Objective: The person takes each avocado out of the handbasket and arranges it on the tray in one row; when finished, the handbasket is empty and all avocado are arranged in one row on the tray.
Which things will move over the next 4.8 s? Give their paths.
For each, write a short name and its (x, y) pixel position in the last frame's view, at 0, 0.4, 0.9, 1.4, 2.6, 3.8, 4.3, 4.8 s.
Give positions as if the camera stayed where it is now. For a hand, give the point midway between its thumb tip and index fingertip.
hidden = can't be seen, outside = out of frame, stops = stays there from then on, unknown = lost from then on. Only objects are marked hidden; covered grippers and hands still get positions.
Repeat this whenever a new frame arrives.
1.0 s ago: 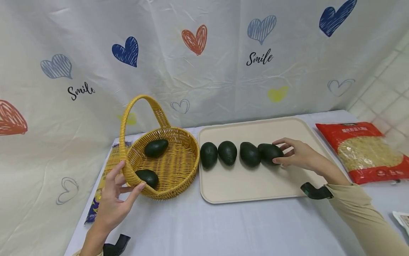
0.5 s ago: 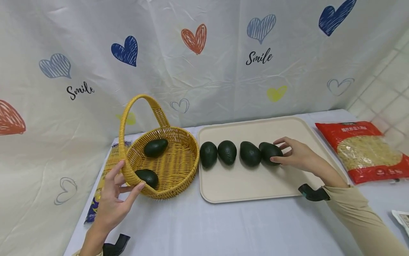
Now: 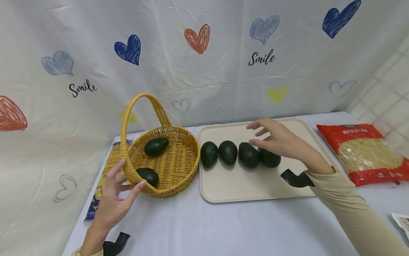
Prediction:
dark green avocado: (147, 177) (147, 177) (147, 177) (145, 175) (181, 149) (292, 147) (289, 151) (289, 152)
right hand: (254, 137) (188, 159) (151, 177) (142, 179) (180, 149) (292, 143) (288, 146) (290, 146)

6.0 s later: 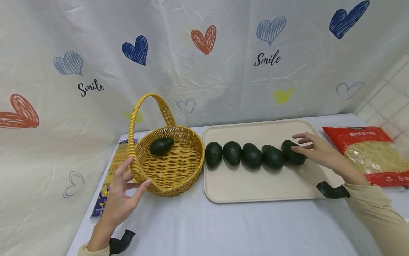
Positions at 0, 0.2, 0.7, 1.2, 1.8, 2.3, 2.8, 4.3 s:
right hand: (299, 142) (297, 137) (279, 126) (301, 148) (297, 147) (300, 140) (239, 126) (159, 148)

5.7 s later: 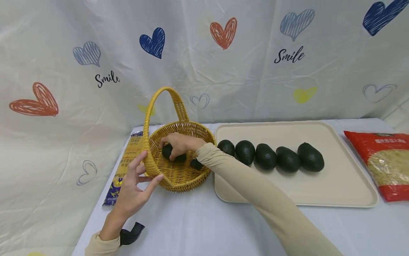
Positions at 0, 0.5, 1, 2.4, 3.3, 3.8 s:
dark green avocado: (174, 152) (179, 146) (253, 131) (337, 153) stops
right hand: (170, 154) (176, 146) (251, 129) (338, 146) (342, 146) (345, 141)

